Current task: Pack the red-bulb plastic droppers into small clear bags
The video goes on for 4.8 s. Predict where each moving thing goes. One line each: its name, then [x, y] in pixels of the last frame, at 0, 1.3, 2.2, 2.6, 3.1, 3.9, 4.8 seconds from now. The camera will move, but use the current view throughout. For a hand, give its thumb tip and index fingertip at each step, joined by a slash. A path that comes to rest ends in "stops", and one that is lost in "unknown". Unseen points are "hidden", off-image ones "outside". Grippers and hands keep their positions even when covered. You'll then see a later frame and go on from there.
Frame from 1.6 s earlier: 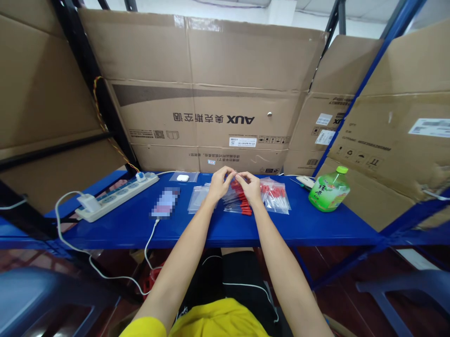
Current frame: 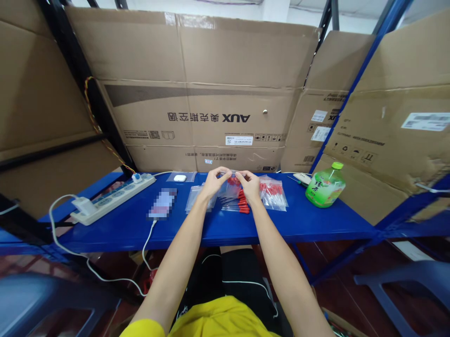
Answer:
small clear zip bag: [231, 185] [227, 182] [268, 190] [280, 200] stops
small clear zip bag: [195, 198] [195, 198] [195, 198] [208, 196] [213, 186] [224, 170] [235, 168]
left hand: [232, 173]/[232, 174] [221, 164]/[223, 170] [208, 175]/[208, 176] [202, 186]/[199, 182] [209, 176]/[210, 171] [226, 174]/[226, 181] [230, 182]/[229, 185]
right hand: [236, 173]/[235, 174] [238, 173]/[238, 178] [275, 175]/[274, 178] [280, 177]/[280, 176] [222, 177]/[223, 172] [227, 176]/[228, 178] [242, 176]/[243, 176]

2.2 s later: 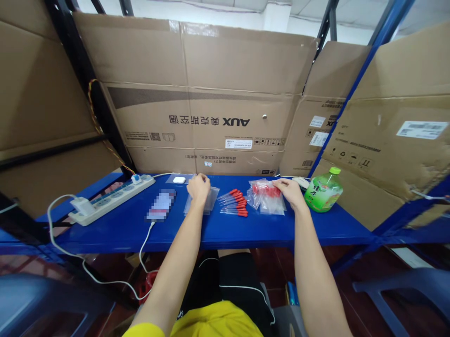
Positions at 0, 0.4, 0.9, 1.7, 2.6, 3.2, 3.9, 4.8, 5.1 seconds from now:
small clear zip bag: [266, 194] [277, 205] stops
small clear zip bag: [209, 199] [207, 198] [211, 189] [222, 173] [233, 172] [211, 174] [208, 181] [214, 176] [217, 176]
red-bulb plastic dropper: [235, 213] [235, 213] [235, 213] [235, 213] [235, 213] [235, 213] [235, 213] [228, 190] [225, 183]
left hand: [208, 178]/[207, 179] [201, 188]/[198, 184] [208, 179]/[209, 174] [225, 178]/[225, 184] [229, 185]/[228, 188] [216, 173]/[218, 174] [209, 174]/[212, 175] [216, 174]/[221, 173] [219, 177]/[223, 174]
right hand: [273, 179]/[273, 181] [279, 181]/[278, 179] [221, 179]/[222, 175] [227, 180]/[227, 181] [241, 179]/[242, 179] [224, 187]/[219, 187] [246, 216]/[244, 216] unknown

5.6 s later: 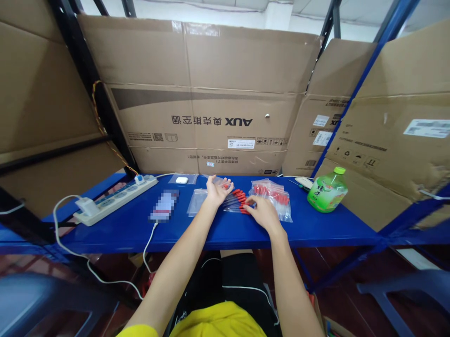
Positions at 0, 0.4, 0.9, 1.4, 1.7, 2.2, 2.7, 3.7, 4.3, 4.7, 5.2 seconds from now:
red-bulb plastic dropper: [236, 211] [239, 211] [236, 193] [232, 186] [229, 187] hidden hidden hidden hidden hidden hidden
red-bulb plastic dropper: hidden hidden hidden hidden hidden [238, 210] [235, 195] [230, 185] hidden hidden hidden
red-bulb plastic dropper: hidden hidden hidden hidden hidden hidden hidden hidden [236, 208] [239, 206] [229, 187]
left hand: [216, 176]/[223, 177] [212, 175]/[220, 176] [224, 178]/[229, 177] [230, 182]/[236, 177] [228, 181]/[233, 177] [221, 178]/[225, 175] [221, 178]/[222, 175] [228, 182]/[234, 176] [219, 179]/[224, 173] [214, 178]/[218, 171] [225, 181]/[232, 174]
right hand: [245, 205]/[245, 204] [250, 212]/[248, 212] [242, 197]/[240, 198] [234, 186]/[237, 188] [236, 188]/[241, 191] [247, 211]/[245, 211] [242, 199]/[241, 199] [233, 186]/[237, 188] [247, 208]/[243, 206] [250, 204]/[248, 203] [231, 193]/[229, 191]

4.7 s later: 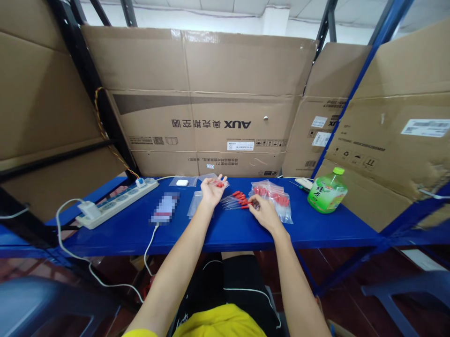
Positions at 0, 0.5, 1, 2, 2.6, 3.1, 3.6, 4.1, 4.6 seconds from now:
small clear zip bag: [212, 182] [220, 181] [223, 179] [217, 180] [217, 182] [222, 180] [224, 181] [223, 183] [222, 179]
red-bulb plastic dropper: [239, 207] [228, 188] [229, 187] hidden hidden hidden hidden hidden hidden
red-bulb plastic dropper: hidden hidden hidden [237, 207] [235, 194] [229, 188] [230, 186] [226, 184] hidden
left hand: [214, 179]/[218, 173] [225, 182]/[232, 176] [226, 185]/[233, 176] [220, 179]/[223, 177] [223, 181]/[225, 175] [229, 186]/[227, 181] [229, 184]/[228, 183] [226, 178]/[228, 181] [224, 178]/[231, 178]
right hand: [249, 205]/[248, 204] [230, 194]/[229, 192] [232, 191]/[230, 191] [248, 208]/[244, 207] [242, 199]/[239, 198] [229, 192]/[227, 188] [231, 187]/[233, 184] [225, 188]/[224, 185] [227, 190]/[223, 184]

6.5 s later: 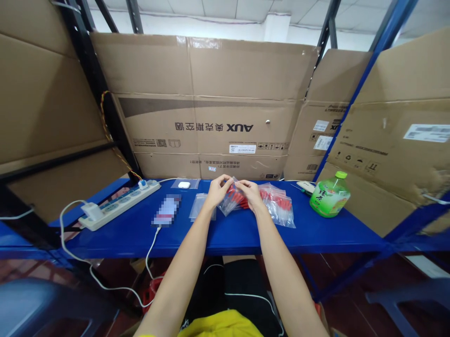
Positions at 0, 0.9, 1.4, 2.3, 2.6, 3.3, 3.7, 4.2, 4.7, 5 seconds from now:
small clear zip bag: [230, 198] [232, 199] [232, 197] [234, 194] [234, 194] [272, 201] [271, 208] stops
small clear zip bag: [198, 206] [198, 206] [198, 206] [198, 206] [198, 206] [198, 206] [210, 207] [222, 198] [224, 176] [226, 177]
left hand: [235, 180]/[233, 183] [233, 180]/[232, 184] [232, 180]/[230, 184] [233, 180]/[231, 183] [228, 176]/[229, 182] [205, 187]/[202, 185] [205, 193]/[206, 194] [225, 181]/[225, 182] [232, 180]/[231, 182] [230, 182]/[230, 186]
right hand: [235, 184]/[235, 186] [234, 185]/[234, 186] [235, 185]/[235, 186] [237, 184]/[236, 186] [238, 183]/[237, 186] [272, 186]/[274, 191] [276, 187]/[277, 186] [228, 183]/[227, 181] [235, 182]/[230, 182] [232, 185]/[229, 187]

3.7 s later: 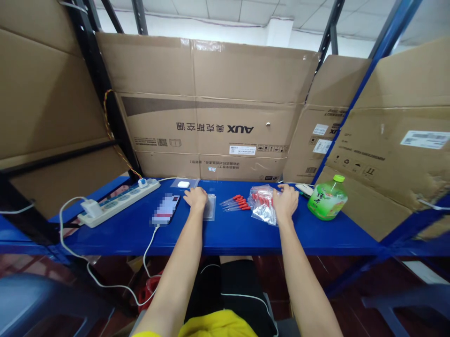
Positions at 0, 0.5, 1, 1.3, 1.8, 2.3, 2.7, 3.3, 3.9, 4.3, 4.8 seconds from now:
small clear zip bag: [209, 206] [221, 198] [223, 175] [225, 177] [223, 184] [236, 185] [230, 186] [219, 179] [217, 180] [211, 183] [208, 183]
left hand: [205, 193]/[205, 194] [224, 181]/[225, 182] [231, 181]/[230, 183] [229, 182]/[229, 186] [231, 186]/[232, 189] [233, 191]/[232, 194] [223, 175]/[234, 184] [216, 178]/[222, 171] [217, 175]/[223, 175] [209, 178]/[212, 177] [204, 178]/[209, 178]
right hand: [275, 189]/[276, 188] [227, 184]/[226, 181] [234, 183]/[229, 183] [232, 185]/[228, 187] [236, 185]/[235, 186] [248, 185]/[247, 183] [238, 186]/[235, 184] [231, 189]/[230, 185] [232, 189]/[234, 186] [247, 206]/[246, 204] [251, 199]/[250, 198]

